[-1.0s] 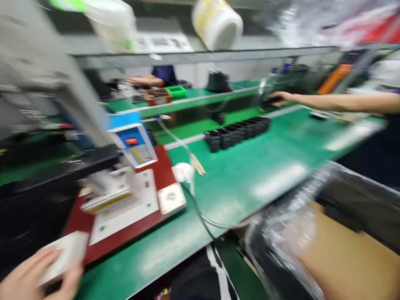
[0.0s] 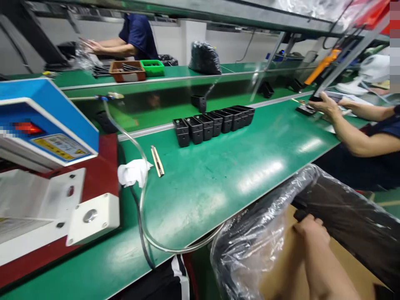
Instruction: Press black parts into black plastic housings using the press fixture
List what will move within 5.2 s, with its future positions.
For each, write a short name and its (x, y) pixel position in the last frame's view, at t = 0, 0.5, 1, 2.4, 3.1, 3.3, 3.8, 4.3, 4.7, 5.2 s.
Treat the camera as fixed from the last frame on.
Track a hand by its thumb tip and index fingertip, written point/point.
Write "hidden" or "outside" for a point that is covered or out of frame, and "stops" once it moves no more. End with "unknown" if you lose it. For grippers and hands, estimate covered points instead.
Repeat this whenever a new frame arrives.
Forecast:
black plastic housing: (301, 216) (275, 229) (161, 284) hidden hidden hidden hidden hidden hidden hidden

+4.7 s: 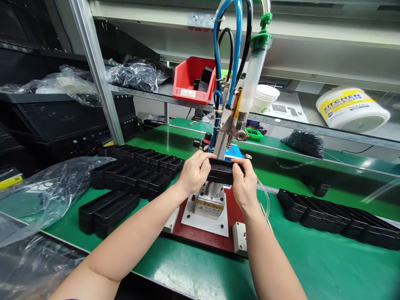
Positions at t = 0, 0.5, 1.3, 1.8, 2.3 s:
black plastic housing: (221, 173) (222, 174) (221, 172) (228, 190) (202, 250)
left hand: (208, 158)/(217, 157) (208, 160)/(216, 160) (207, 158)/(209, 158) (208, 181)/(212, 169) (186, 261)/(189, 231)
right hand: (235, 164)/(231, 163) (237, 164)/(229, 162) (243, 161)/(230, 161) (260, 179)/(242, 175) (235, 222)/(221, 223)

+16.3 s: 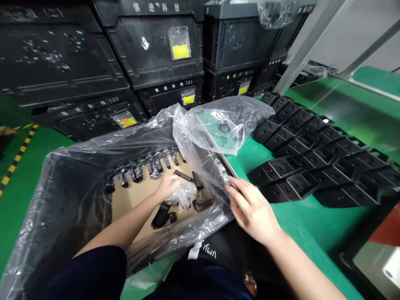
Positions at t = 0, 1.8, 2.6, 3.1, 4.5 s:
small clear plastic wrapper: (182, 193) hidden (192, 167) (167, 165) (165, 167)
right hand: (232, 200)/(226, 187) (217, 171)/(215, 165) (218, 169)/(217, 169) (219, 170)/(216, 169) (217, 167)/(215, 165)

